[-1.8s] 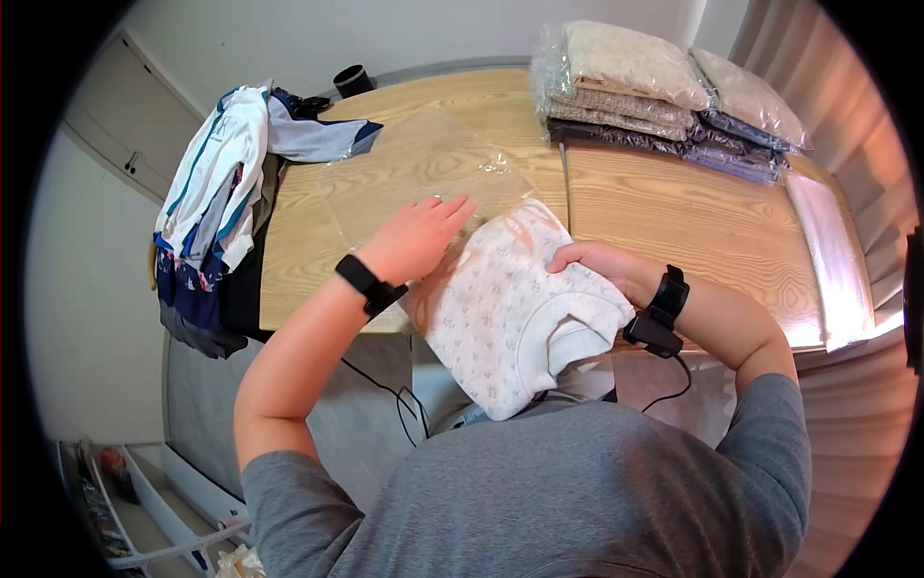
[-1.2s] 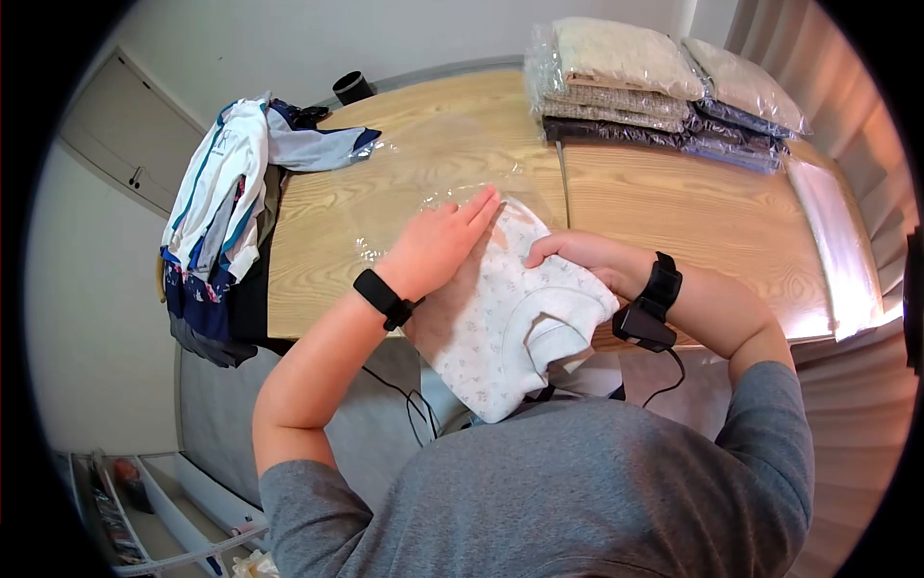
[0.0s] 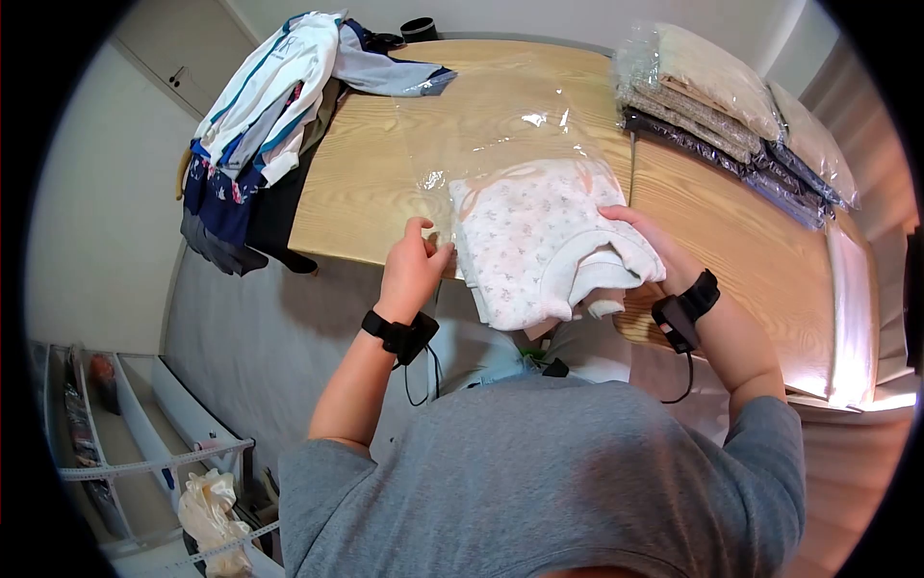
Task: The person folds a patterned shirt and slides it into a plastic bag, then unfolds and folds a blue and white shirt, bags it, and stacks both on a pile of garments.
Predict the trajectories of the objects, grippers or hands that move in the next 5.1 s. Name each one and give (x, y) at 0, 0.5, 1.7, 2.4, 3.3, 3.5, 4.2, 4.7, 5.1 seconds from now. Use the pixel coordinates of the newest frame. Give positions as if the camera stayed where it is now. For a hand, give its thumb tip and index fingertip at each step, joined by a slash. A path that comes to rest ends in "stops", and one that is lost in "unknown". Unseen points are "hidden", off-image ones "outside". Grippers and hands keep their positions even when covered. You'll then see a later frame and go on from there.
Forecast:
white floral patterned shirt: (546, 240) (536, 246) (516, 226) (490, 165) (457, 112) (450, 113) (450, 113) (462, 119) (473, 161)
clear plastic bag: (502, 152) (514, 152) (508, 144) (482, 145) (470, 156) (467, 155) (462, 156) (467, 165) (487, 212)
left hand: (448, 244)/(428, 224) (450, 244)/(439, 251) (545, 283)/(532, 242) (545, 270)/(513, 226) (514, 307)/(505, 265) (512, 305)/(505, 265) (371, 221)/(382, 243) (403, 166)/(404, 191) (403, 223)/(399, 245)
right hand: (598, 208)/(578, 217) (547, 313)/(523, 262) (538, 263)/(506, 237) (522, 202)/(483, 178) (470, 145)/(438, 123) (448, 151)/(420, 126) (553, 136)/(569, 162) (541, 128)/(550, 145) (575, 204)/(590, 215)

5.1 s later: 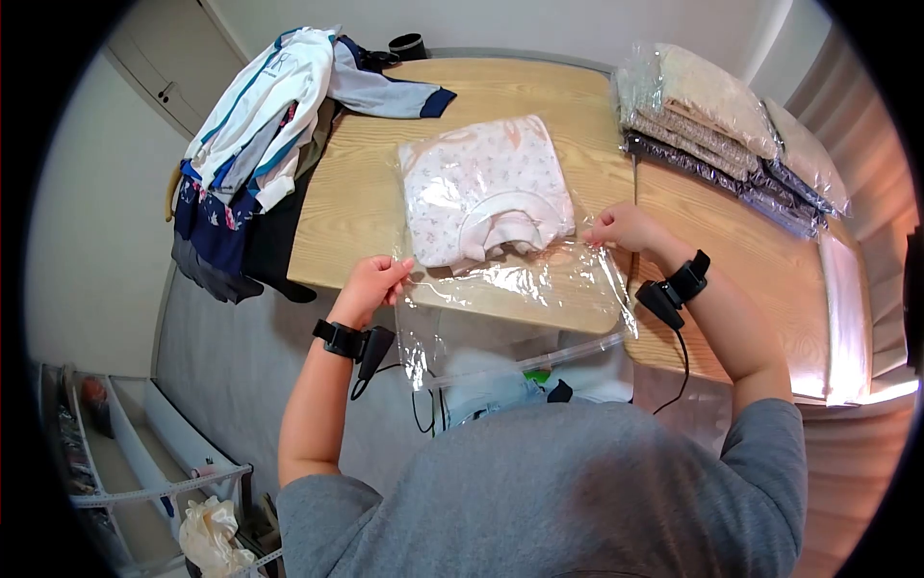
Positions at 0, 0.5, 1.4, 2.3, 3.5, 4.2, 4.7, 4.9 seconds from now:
white floral patterned shirt: (485, 192) (490, 204) (490, 204) (494, 233) (516, 215) (516, 215) (497, 206) (500, 200)
clear plastic bag: (498, 243) (498, 244) (493, 228) (496, 235) (536, 257) (539, 254) (514, 236) (513, 230)
left hand: (410, 255)/(406, 277) (412, 294)/(430, 268) (390, 268)/(409, 274) (397, 265)/(408, 290) (490, 368)/(514, 337) (525, 325)/(529, 318) (575, 363)/(570, 346) (559, 312)/(555, 298)
right hand: (583, 231)/(596, 241) (607, 259)/(565, 237) (584, 270)/(573, 265) (595, 224)/(594, 261) (682, 269)/(666, 266) (554, 294)/(566, 250) (571, 180)/(565, 192) (564, 184)/(558, 193)

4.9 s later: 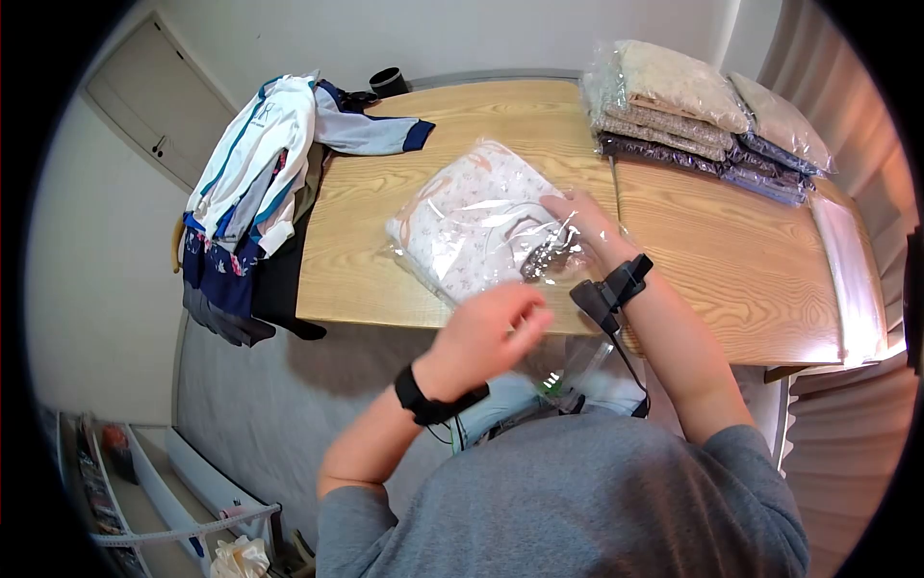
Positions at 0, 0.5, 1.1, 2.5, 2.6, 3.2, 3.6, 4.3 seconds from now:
white floral patterned shirt: (479, 220) (496, 237) (522, 235) (489, 183) (490, 184) (483, 183) (485, 180) (471, 187)
clear plastic bag: (498, 246) (504, 255) (526, 257) (507, 221) (506, 222) (489, 219) (493, 218) (482, 222)
left hand: (543, 316)/(538, 303) (460, 142)/(454, 148) (483, 148)/(472, 152) (499, 317)/(491, 344) (494, 317)/(488, 343) (479, 318)/(484, 349) (486, 321)/(494, 352) (432, 336)/(430, 372)
right hand: (540, 195)/(538, 205) (524, 219)/(516, 213) (555, 227)/(547, 226) (496, 193)/(488, 189) (500, 197)/(495, 191) (471, 261)/(485, 272) (474, 229)/(443, 193) (485, 310)/(454, 278)

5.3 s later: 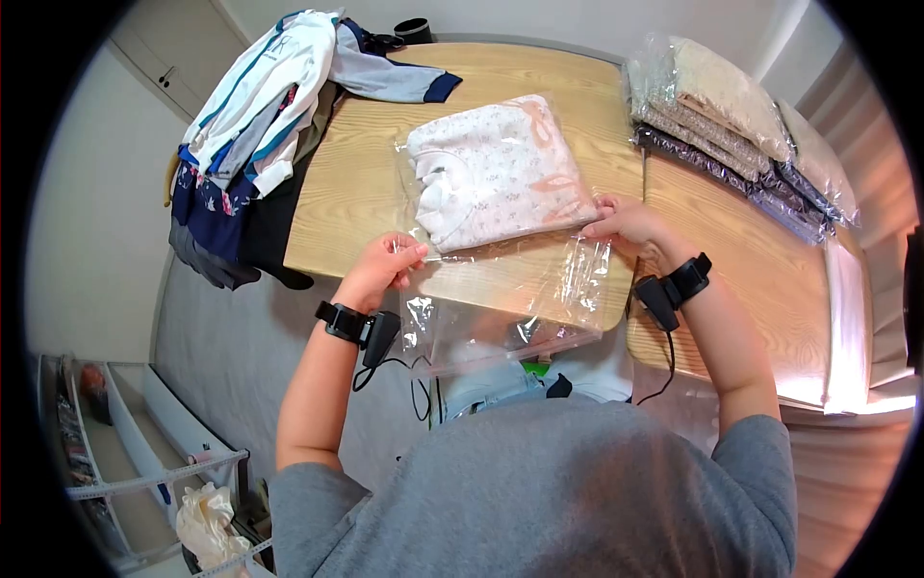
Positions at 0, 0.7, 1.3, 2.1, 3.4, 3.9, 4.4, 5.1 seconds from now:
white floral patterned shirt: (497, 172) (488, 173) (482, 173) (479, 177) (485, 224) (473, 222) stops
clear plastic bag: (501, 224) (495, 222) (492, 223) (494, 230) (488, 223) (477, 222) (471, 217) (471, 217)
left hand: (426, 246)/(420, 253) (401, 225)/(419, 242) (403, 228)/(421, 245) (394, 275)/(402, 244) (389, 270)/(399, 294) (382, 276)/(390, 300) (474, 257)/(461, 194) (476, 264)/(460, 204)
right hand: (583, 227)/(579, 208) (558, 168)/(562, 186) (556, 168)/(561, 175) (618, 233)/(572, 204) (592, 216)/(599, 255) (485, 241)/(485, 201) (484, 238)/(480, 198) (487, 241)/(483, 204)

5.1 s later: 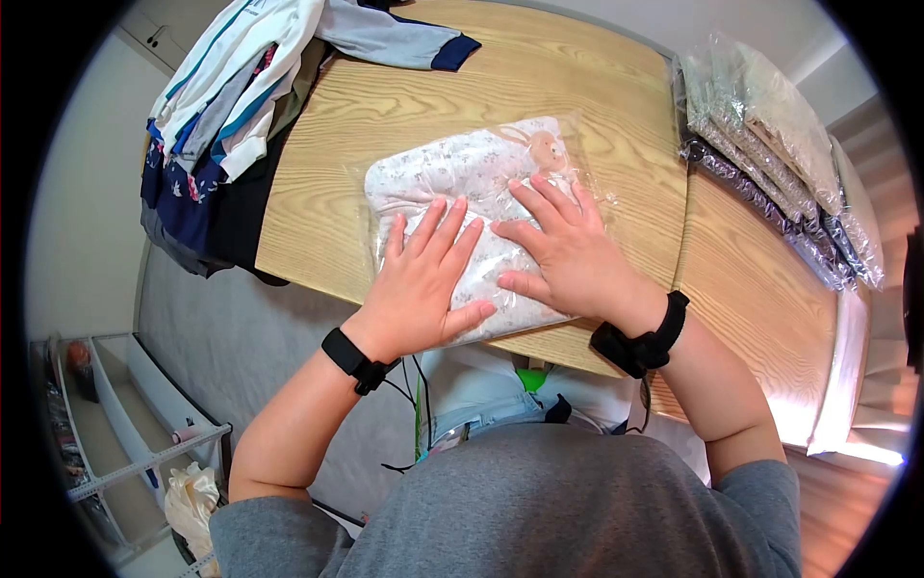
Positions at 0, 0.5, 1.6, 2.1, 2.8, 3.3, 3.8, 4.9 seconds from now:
white floral patterned shirt: (479, 231) (479, 231) (479, 231) (479, 231) (493, 216) (450, 162) (452, 138) (538, 248)
clear plastic bag: (482, 231) (482, 231) (482, 231) (482, 231) (493, 216) (450, 162) (452, 138) (538, 248)
left hand: (487, 302)/(472, 219) (479, 291)/(470, 218) (471, 280)/(476, 213) (429, 257)/(448, 202) (392, 311)/(419, 287) (287, 183)/(305, 162) (347, 201)/(334, 164) (530, 321)/(542, 214)
right hand: (504, 275)/(503, 223) (505, 274)/(500, 218) (522, 272)/(523, 215) (560, 263)/(564, 192) (601, 331)/(609, 261) (595, 213)/(616, 130) (581, 139)/(592, 122) (576, 298)/(555, 229)

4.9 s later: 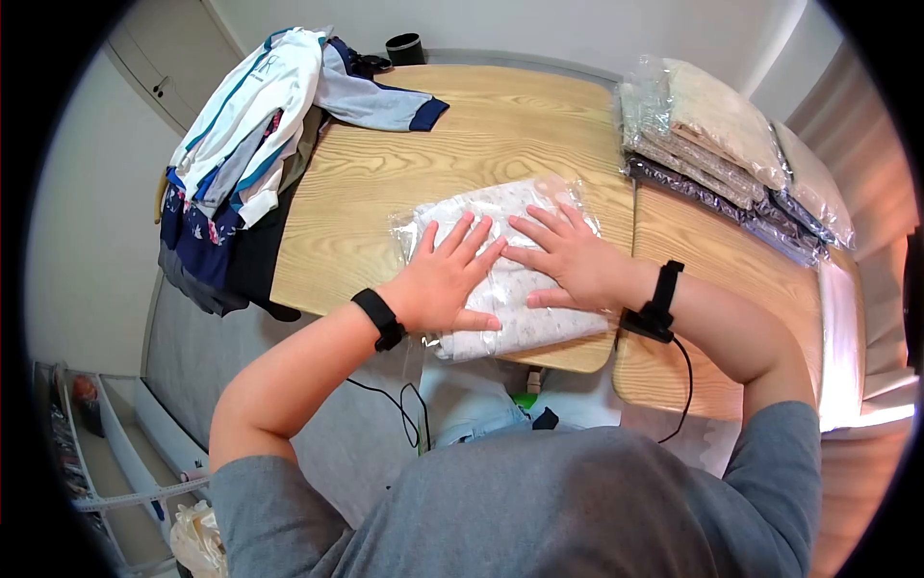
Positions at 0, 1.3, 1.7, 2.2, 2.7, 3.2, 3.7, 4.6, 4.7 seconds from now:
white floral patterned shirt: (505, 269) (505, 269) (505, 269) (503, 265) (516, 265) (528, 257) (548, 265) (727, 147) (760, 102)
clear plastic bag: (505, 269) (505, 269) (505, 269) (503, 265) (516, 265) (528, 257) (548, 265) (727, 147) (760, 102)
right hand: (530, 298)/(507, 245) (521, 295)/(508, 245) (544, 293)/(513, 236) (576, 237)/(580, 243) (586, 234)/(595, 236) (600, 231)/(607, 228) (632, 300)/(578, 280) (826, 194)/(781, 145) (841, 148)/(804, 108)

